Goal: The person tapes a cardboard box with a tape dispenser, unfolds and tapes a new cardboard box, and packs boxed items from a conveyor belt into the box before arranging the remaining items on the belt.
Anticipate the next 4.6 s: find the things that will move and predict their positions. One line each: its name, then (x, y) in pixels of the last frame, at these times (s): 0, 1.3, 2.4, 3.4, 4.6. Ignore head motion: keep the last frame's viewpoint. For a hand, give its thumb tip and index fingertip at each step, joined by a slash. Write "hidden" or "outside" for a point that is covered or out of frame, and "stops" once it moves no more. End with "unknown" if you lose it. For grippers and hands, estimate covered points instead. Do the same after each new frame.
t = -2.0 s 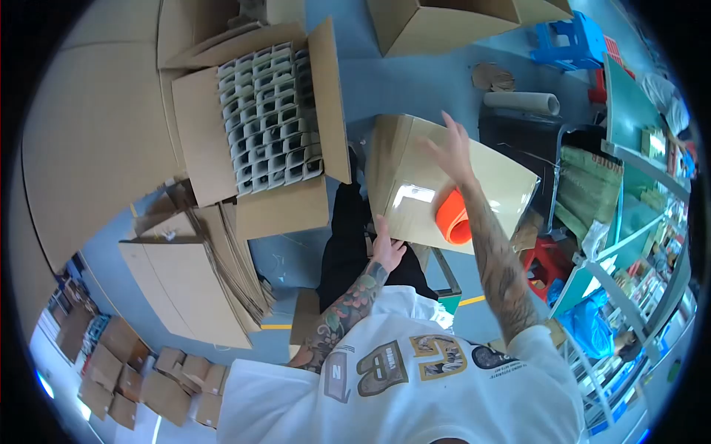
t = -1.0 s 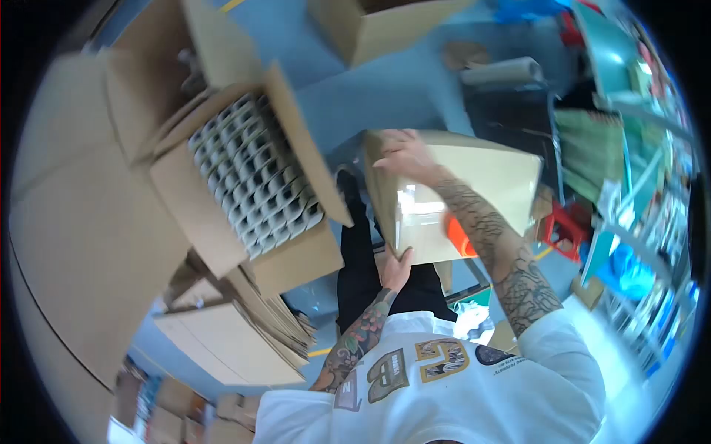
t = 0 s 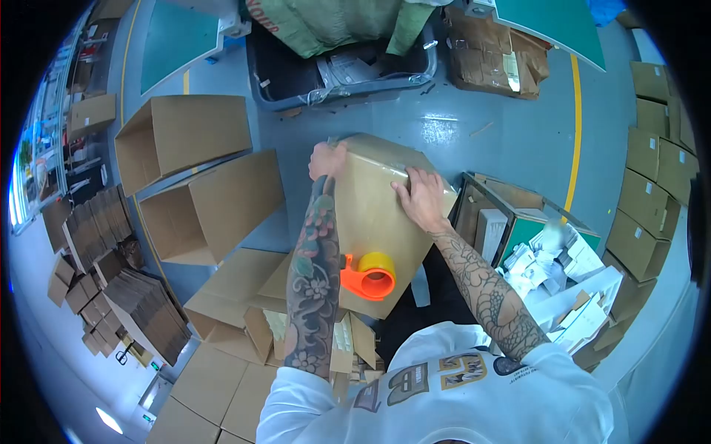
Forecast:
orange tape dispenser: (369, 277) (369, 277) (264, 285) (366, 369) (281, 349)
taped cardboard box: (383, 216) (369, 219) (338, 245) (343, 212) (373, 176)
left hand: (343, 141)/(331, 149) (322, 198)/(311, 188) (259, 292)/(257, 276) (361, 375)/(365, 359) (283, 355)/(280, 344)
right hand: (400, 188)/(410, 168) (436, 187)/(431, 186) (385, 244)/(389, 228) (420, 274)/(435, 253) (241, 229)/(250, 215)

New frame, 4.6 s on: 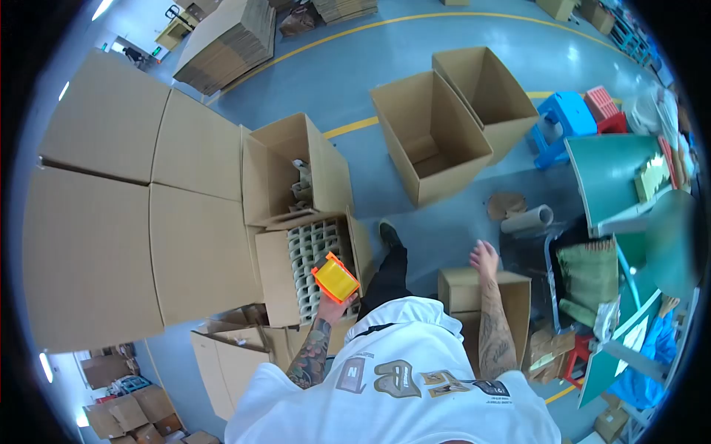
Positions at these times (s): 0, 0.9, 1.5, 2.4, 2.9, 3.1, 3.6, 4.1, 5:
orange tape dispenser: (334, 277) (293, 130) (305, 62) (372, 7) (436, 7) (469, 13) (514, 28) (566, 148) (598, 167)
open empty cardboard box: (430, 135) (430, 135) (436, 133) (415, 155) stops
open empty cardboard box: (487, 94) (487, 94) (487, 94) (487, 94) (465, 142) (448, 158) stops
left hand: (331, 284)/(341, 275) (310, 133)/(305, 130) (299, 64)/(309, 67) (369, 7)/(374, 14) (435, 4)/(436, 12) (468, 7)/(470, 15) (508, 15)/(515, 23) (515, 12)/(521, 19) (542, 35)/(542, 39)
right hand: (480, 241)/(481, 240) (401, 116)/(409, 123) (385, 122)/(387, 125) (445, 69)/(439, 77) (424, 102)/(425, 109) (440, 88)/(436, 94) (516, 26)/(518, 31) (568, 138)/(564, 146) (599, 159)/(599, 170)

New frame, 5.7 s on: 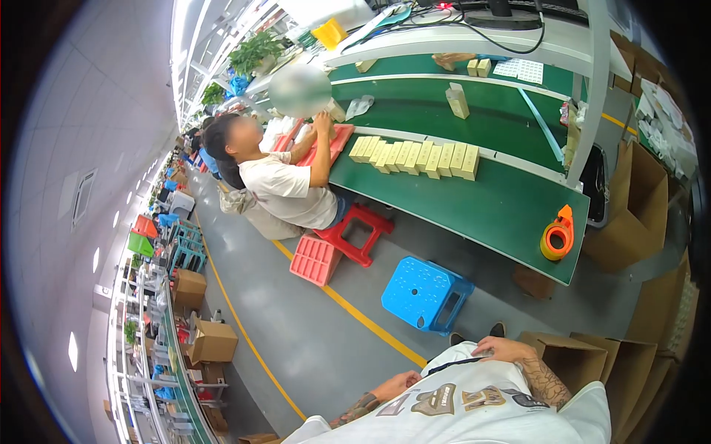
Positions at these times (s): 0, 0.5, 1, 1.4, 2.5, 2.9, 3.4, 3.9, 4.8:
left hand: (418, 387)/(421, 382) (423, 377)/(424, 372) (420, 371)/(419, 365) (418, 365)/(417, 357) (447, 351)/(452, 340) (454, 356)/(457, 349) (460, 356)/(460, 350) (464, 327)/(465, 322) (455, 283)/(458, 276)
right hand: (479, 364)/(473, 355) (468, 361)/(458, 349) (457, 361)/(452, 355) (455, 363)/(448, 352) (477, 353)/(473, 339) (488, 349)/(482, 346) (503, 339)/(493, 336) (503, 325)/(495, 317) (487, 283)/(484, 282)

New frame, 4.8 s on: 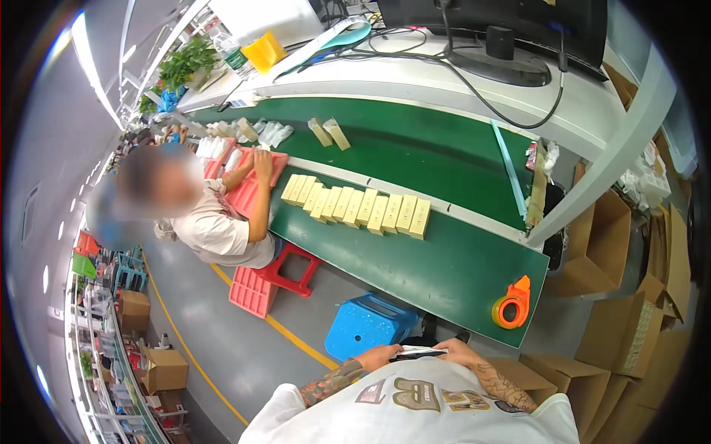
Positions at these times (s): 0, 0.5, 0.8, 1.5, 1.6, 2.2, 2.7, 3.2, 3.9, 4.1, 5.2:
left hand: (400, 364)/(403, 352) (406, 366)/(407, 360) (410, 372)/(408, 366) (407, 386)/(407, 379) (409, 389)/(409, 383) (427, 395)/(420, 384) (424, 395)/(419, 386) (425, 393)/(430, 380) (439, 397)/(450, 377) (431, 394)/(441, 381) (415, 399)/(417, 387)
right hand: (434, 359)/(431, 354) (442, 361)/(438, 358) (444, 359)/(442, 359) (456, 372)/(449, 364) (458, 374)/(449, 366) (474, 377)/(464, 369) (481, 374)/(472, 365) (484, 375)/(477, 368) (485, 376)/(474, 370) (479, 377)/(469, 371) (477, 381)/(463, 374)

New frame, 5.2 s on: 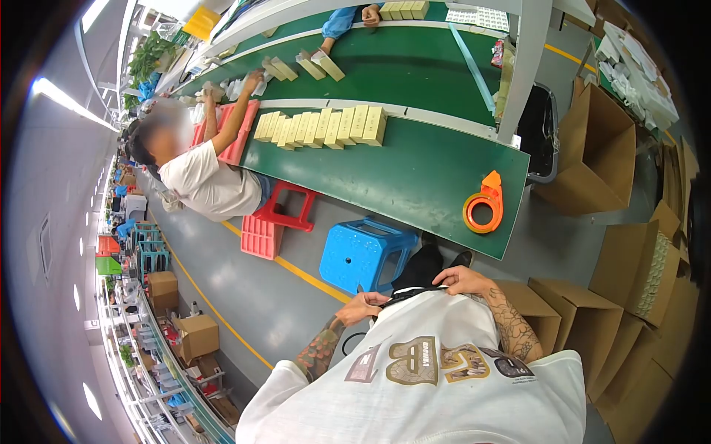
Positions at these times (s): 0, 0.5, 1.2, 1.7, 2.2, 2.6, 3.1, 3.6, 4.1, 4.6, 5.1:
left hand: (384, 314)/(388, 302) (388, 312)/(393, 297) (378, 309)/(383, 303) (383, 311)/(387, 309) (376, 310)/(382, 310) (382, 297)/(386, 298) (372, 293)/(377, 290) (347, 280)/(357, 266) (333, 266)/(343, 260) (330, 262)/(336, 263) (323, 265)/(331, 267)
right hand: (450, 295)/(435, 286) (454, 296)/(436, 286) (451, 293)/(434, 285) (452, 292)/(434, 284) (446, 288)/(435, 281) (439, 286)/(433, 283) (449, 289)/(446, 286) (457, 317)/(455, 316) (440, 312)/(434, 316) (434, 312)/(427, 314) (419, 308)/(413, 309)

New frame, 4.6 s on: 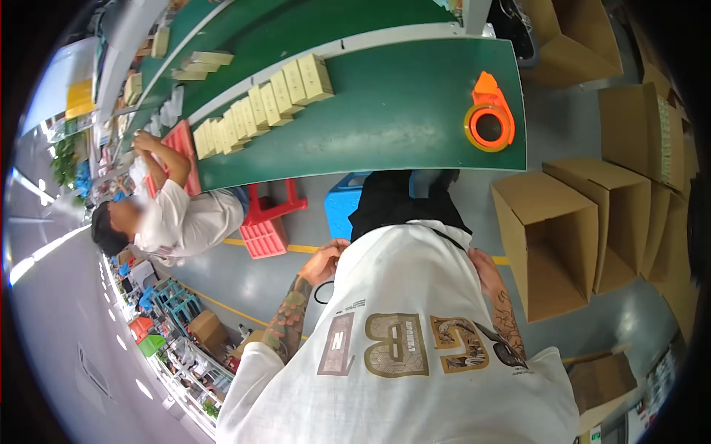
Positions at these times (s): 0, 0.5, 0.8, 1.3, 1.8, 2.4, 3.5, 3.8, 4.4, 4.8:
left hand: (341, 249)/(347, 245) (336, 250)/(344, 246) (334, 247)/(340, 251) (332, 214)/(331, 210) (346, 219)/(345, 212) (332, 237)/(341, 237) (344, 226)/(344, 220) (342, 227)/(340, 223) (342, 218)/(345, 218) (334, 204)/(335, 202)
right hand: (472, 250)/(466, 255) (454, 249)/(448, 252) (439, 266)/(435, 266) (423, 263)/(426, 263) (426, 248)/(430, 249) (434, 241)/(438, 242) (363, 225)/(361, 220) (358, 222)/(358, 213) (351, 223)/(352, 214) (347, 222)/(350, 214)

